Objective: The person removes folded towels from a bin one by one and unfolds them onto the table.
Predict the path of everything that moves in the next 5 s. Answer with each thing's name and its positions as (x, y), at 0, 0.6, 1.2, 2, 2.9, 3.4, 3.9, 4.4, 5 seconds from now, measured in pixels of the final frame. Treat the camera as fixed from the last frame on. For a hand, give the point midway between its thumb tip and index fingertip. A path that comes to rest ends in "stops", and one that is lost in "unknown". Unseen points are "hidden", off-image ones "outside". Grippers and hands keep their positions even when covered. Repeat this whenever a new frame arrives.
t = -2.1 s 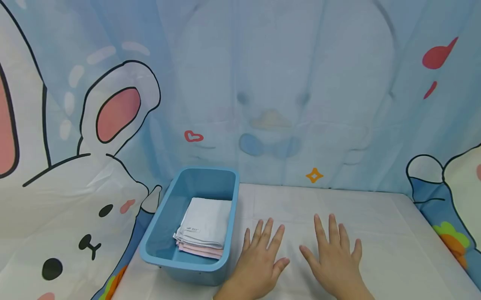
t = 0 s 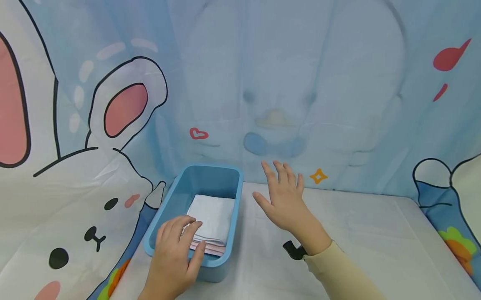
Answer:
white towel: (210, 218) (210, 218) (210, 218) (210, 218) (210, 218) (210, 218) (199, 214) stops
left hand: (217, 230) (201, 236) (199, 246) (195, 251) (193, 256) stops
right hand: (271, 176) (249, 171) (225, 165) (209, 160) (207, 183) (210, 186) (217, 193) (217, 202) (220, 200)

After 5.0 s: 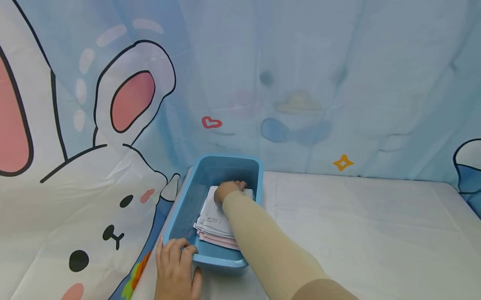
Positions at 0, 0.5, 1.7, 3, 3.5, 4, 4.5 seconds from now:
white towel: (216, 213) (217, 213) (217, 202) (216, 175) (233, 163) (251, 161) (276, 171)
right hand: (236, 192) (233, 184) (229, 172) (229, 155) (243, 140) (261, 134) (291, 142)

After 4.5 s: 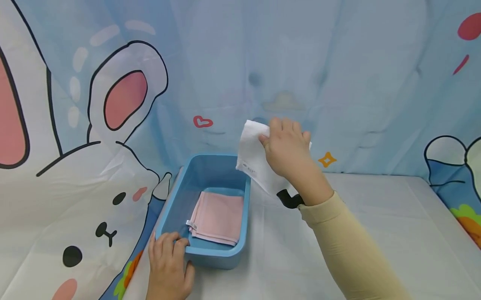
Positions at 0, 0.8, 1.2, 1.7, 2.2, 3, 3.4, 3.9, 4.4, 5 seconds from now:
white towel: (265, 162) (292, 213) (287, 245) (288, 241) (287, 234) stops
left hand: (202, 249) (202, 249) (202, 249) (202, 249) (202, 249) (218, 245) (243, 250) (294, 273) (293, 266) (289, 263)
right hand: (279, 139) (302, 191) (295, 221) (296, 212) (293, 208) (294, 207) (288, 202) (279, 201) (278, 207) (282, 202)

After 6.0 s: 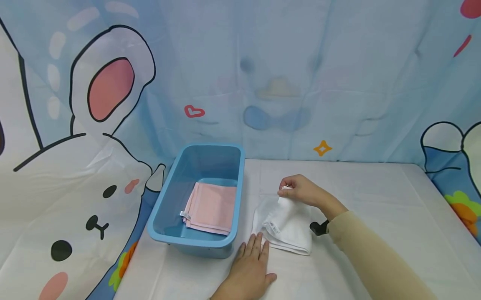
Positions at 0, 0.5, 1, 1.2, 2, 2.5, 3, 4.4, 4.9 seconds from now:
white towel: (284, 222) (285, 223) (288, 224) (290, 224) (298, 224) (298, 224) (297, 224) (316, 232) (316, 233)
right hand: (292, 193) (303, 194) (323, 197) (330, 199) (352, 208) (340, 217) (334, 216) (357, 205) (346, 202)

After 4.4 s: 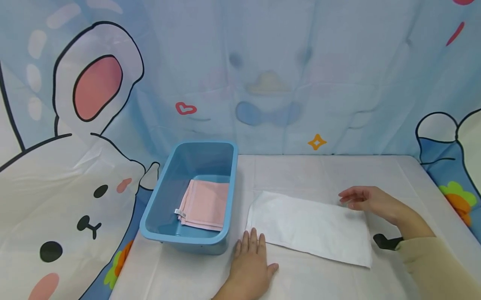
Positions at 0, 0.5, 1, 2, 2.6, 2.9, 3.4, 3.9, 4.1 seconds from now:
white towel: (310, 227) (310, 228) (309, 228) (308, 231) (304, 234) (299, 235) (290, 236) stops
left hand: (283, 246) (299, 252) (300, 244) (286, 223) (281, 209) (280, 203) (279, 196) (279, 195) (278, 199)
right hand: (352, 199) (340, 196) (340, 206) (344, 215) (340, 226) (335, 234) (325, 243) (322, 246) (327, 244)

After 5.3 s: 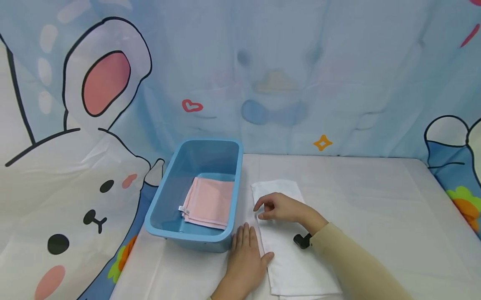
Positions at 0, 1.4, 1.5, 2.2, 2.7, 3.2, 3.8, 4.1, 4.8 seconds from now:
white towel: (289, 237) (291, 237) (292, 237) (296, 239) (300, 240) (305, 241) stops
left hand: (275, 236) (297, 253) (299, 253) (298, 255) (289, 253) (281, 251) (275, 248) (272, 244) (279, 248)
right hand: (270, 213) (290, 207) (293, 205) (318, 198) (338, 202) (359, 212) (370, 228) (371, 231) (363, 224)

